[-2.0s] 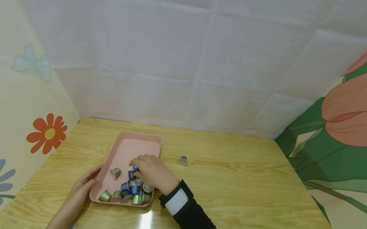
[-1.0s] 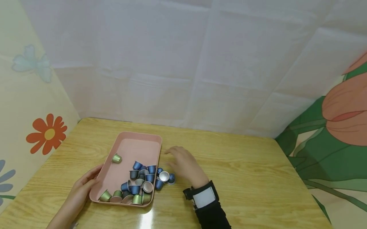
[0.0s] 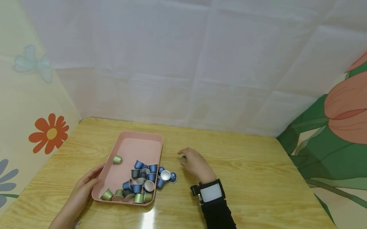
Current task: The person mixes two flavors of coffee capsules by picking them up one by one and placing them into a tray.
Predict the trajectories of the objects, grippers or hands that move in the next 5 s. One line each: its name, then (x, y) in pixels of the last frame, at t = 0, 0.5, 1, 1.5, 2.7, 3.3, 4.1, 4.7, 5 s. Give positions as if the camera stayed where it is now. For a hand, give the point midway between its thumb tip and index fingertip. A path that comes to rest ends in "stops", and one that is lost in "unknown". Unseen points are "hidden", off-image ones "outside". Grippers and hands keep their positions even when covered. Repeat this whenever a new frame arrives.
blue coffee capsule: (183, 159) (182, 161) (180, 160) (170, 159) (135, 186) (135, 187) (140, 187) stops
right hand: (186, 158) (186, 161) (185, 159) (174, 159) (144, 185) (143, 188) (166, 171) (178, 172) (181, 178)

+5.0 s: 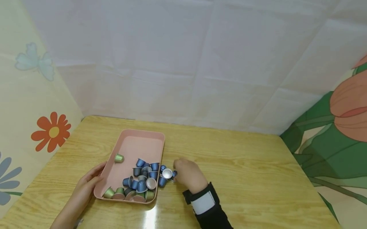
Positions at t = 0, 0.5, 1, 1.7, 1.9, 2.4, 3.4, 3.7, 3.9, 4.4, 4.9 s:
blue coffee capsule: (174, 175) (174, 174) (173, 169) (151, 171) (148, 173) stops
right hand: (182, 176) (183, 175) (183, 170) (160, 170) (156, 172) (155, 172) (171, 165) (171, 169) (171, 171) (171, 171) (174, 168)

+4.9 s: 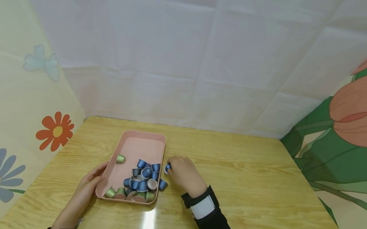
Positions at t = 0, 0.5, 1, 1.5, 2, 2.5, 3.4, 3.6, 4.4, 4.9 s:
blue coffee capsule: (167, 168) (162, 169) (151, 174) (142, 181) (141, 182) (133, 185) stops
right hand: (175, 169) (171, 170) (159, 174) (150, 181) (147, 180) (160, 172) (181, 171) (184, 173) (185, 176) (183, 171)

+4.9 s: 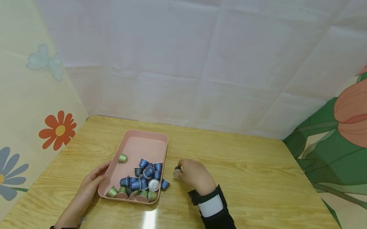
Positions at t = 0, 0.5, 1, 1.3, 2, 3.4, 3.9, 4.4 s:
dark gray coffee capsule: (177, 171) (170, 170) (152, 180) (145, 185) (146, 191) stops
blue coffee capsule: (165, 184) (165, 184) hidden hidden hidden (163, 185) (167, 181) (164, 174)
right hand: (185, 171) (178, 174) (159, 180) (153, 187) (163, 183) (171, 187) (176, 185) (172, 176)

